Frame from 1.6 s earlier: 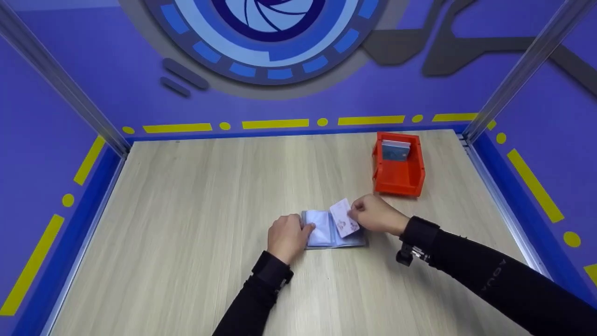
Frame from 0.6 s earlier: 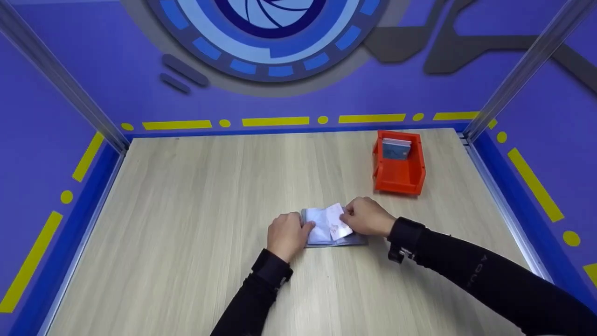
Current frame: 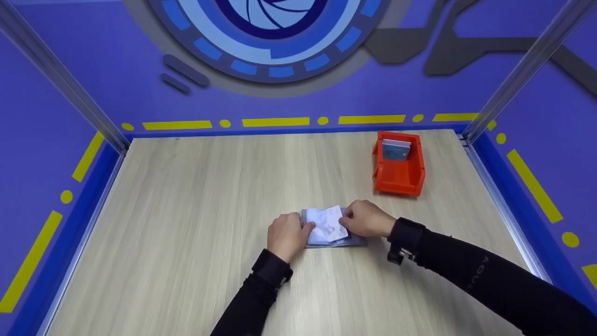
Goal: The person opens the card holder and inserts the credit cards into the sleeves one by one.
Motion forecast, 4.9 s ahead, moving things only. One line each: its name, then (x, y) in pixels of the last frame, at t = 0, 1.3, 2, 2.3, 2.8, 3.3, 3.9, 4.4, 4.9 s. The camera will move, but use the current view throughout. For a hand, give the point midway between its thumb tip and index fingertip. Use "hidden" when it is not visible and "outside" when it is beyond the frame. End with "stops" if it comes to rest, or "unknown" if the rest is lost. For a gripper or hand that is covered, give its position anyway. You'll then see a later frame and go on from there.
pale pink credit card: (333, 224) (327, 226) (319, 226) stops
right hand: (350, 228) (343, 230) (336, 231) (335, 232) (339, 228) (357, 227) (372, 229) (370, 223) (351, 215)

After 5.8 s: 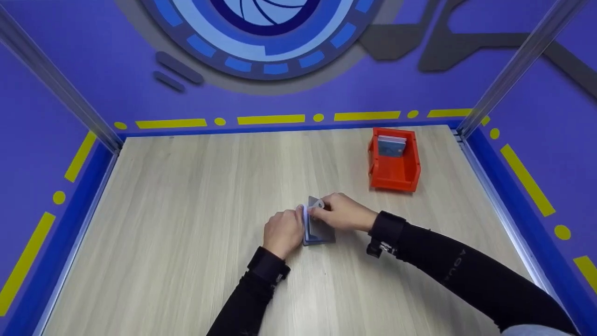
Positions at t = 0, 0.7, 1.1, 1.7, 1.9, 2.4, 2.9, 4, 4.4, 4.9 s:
gray card holder: (318, 221) (317, 223) (316, 223) (316, 223) (316, 223) (316, 224) (316, 225) (336, 189) (325, 204) (316, 216)
left hand: (303, 220) (302, 216) (299, 214) (303, 217) (300, 219) (295, 230) (296, 232) (306, 225) stops
right hand: (320, 218) (314, 224) (314, 225) (313, 226) (314, 228) (323, 225) (327, 223) (344, 193) (331, 208) (318, 224)

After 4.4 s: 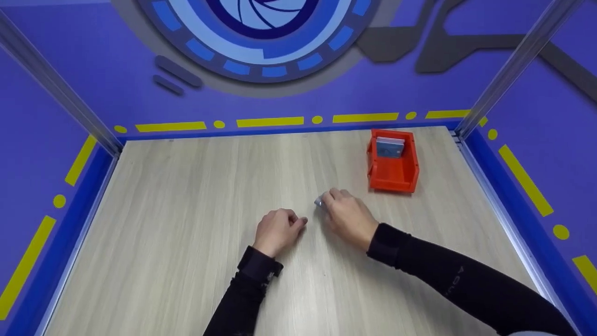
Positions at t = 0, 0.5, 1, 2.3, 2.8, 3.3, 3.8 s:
gray card holder: (324, 205) (316, 218) (319, 225) stops
right hand: (330, 210) (317, 226) (322, 227) (335, 231) (337, 228) (355, 217) (348, 219)

